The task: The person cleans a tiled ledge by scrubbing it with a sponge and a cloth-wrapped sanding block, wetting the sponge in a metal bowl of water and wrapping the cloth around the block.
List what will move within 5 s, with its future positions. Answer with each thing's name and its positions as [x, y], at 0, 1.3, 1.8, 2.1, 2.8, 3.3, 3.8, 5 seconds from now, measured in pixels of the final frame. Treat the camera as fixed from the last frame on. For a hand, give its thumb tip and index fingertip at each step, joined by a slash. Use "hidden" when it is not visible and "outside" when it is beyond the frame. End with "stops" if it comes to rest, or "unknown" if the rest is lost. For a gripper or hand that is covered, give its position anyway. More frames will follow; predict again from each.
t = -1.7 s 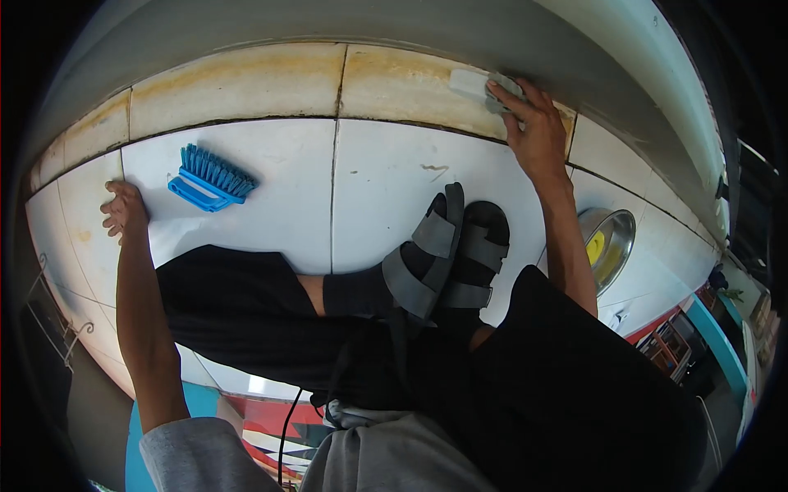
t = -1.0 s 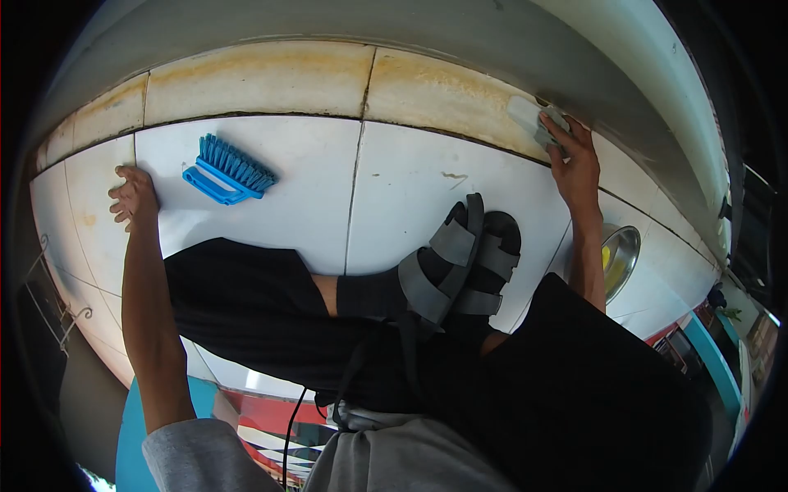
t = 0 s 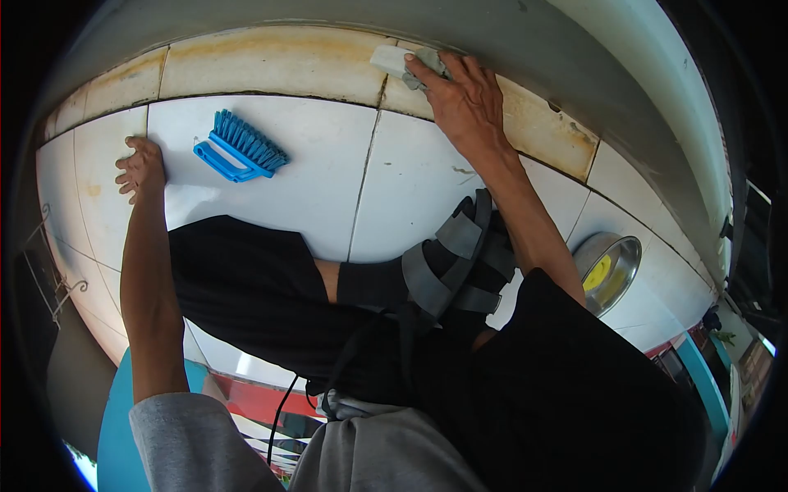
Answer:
white sanding block wrapped in grey cloth: [408, 64] [439, 80] [482, 92] [561, 142] [577, 165] [554, 150] [453, 107] [425, 98]
right hand: [446, 87]/[420, 63] [479, 101]/[455, 75] [506, 118]/[491, 89] [578, 162]/[565, 134] [592, 179]/[578, 157] [576, 169]/[557, 148] [497, 124]/[469, 110] [479, 109]/[436, 98]

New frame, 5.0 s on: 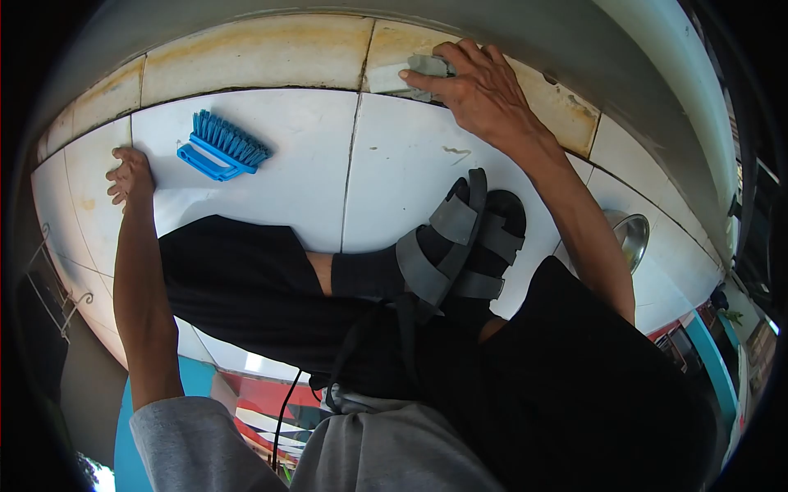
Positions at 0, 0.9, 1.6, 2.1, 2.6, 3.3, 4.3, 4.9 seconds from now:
white sanding block wrapped in grey cloth: [408, 76] [562, 109] [584, 113] [527, 86] [450, 52] [490, 71] [421, 53] [445, 53]
right hand: [466, 84]/[419, 75] [584, 128]/[565, 101] [598, 132]/[585, 103] [550, 110]/[529, 79] [488, 77]/[462, 49] [516, 97]/[509, 68] [479, 79]/[437, 56] [496, 80]/[460, 51]

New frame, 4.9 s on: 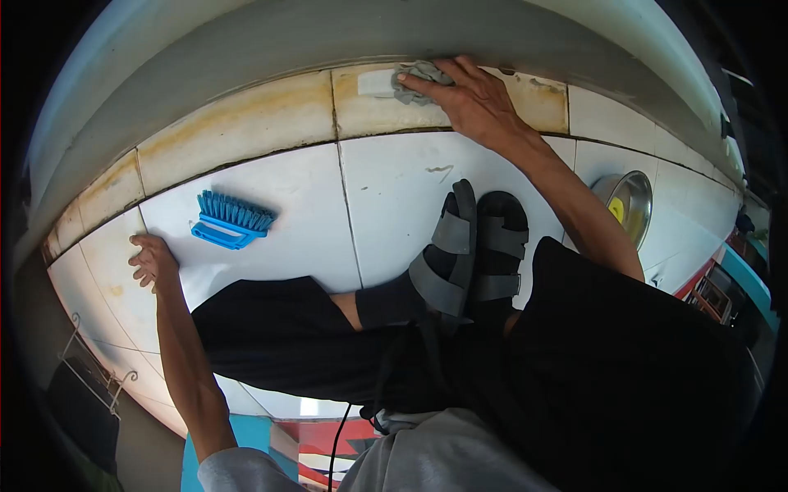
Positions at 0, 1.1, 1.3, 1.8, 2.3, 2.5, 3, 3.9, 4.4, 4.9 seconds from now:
white sanding block wrapped in grey cloth: [399, 82] [455, 81] [372, 78] [374, 80] [420, 90] [370, 86] [365, 82] [519, 89] [476, 87] [363, 90]
right hand: [454, 91]/[412, 76] [493, 89]/[457, 68] [428, 85]/[389, 67] [434, 92]/[385, 73] [466, 99]/[423, 80] [437, 89]/[384, 73] [427, 85]/[382, 73] [551, 102]/[523, 81] [519, 100]/[489, 78] [426, 91]/[381, 81]

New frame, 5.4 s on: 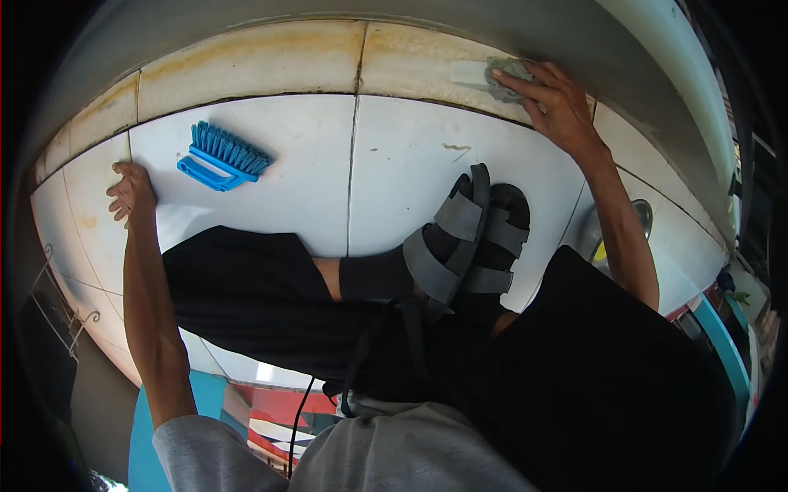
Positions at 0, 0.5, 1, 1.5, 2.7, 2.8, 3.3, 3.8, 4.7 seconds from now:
white sanding block wrapped in grey cloth: [492, 77] [564, 124] [538, 110] [426, 83] [425, 53] [456, 65] [440, 46] [488, 67] [477, 60]
right hand: [525, 94]/[497, 73] [584, 137]/[563, 115] [567, 130]/[541, 106] [480, 99]/[444, 81] [477, 74]/[441, 49] [501, 85]/[468, 60] [486, 70]/[458, 46] [518, 89]/[494, 59] [516, 86]/[496, 55]

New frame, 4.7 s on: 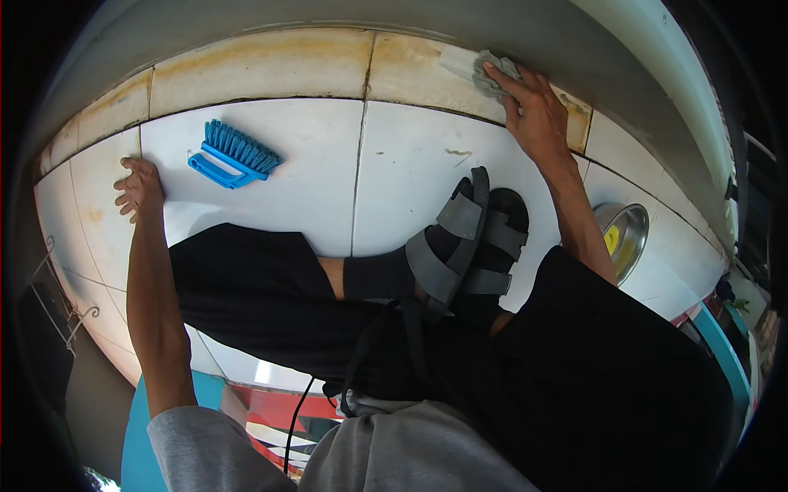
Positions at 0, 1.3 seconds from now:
white sanding block wrapped in grey cloth: [479, 70] [452, 65]
right hand: [515, 95]/[497, 65] [490, 90]/[466, 59]

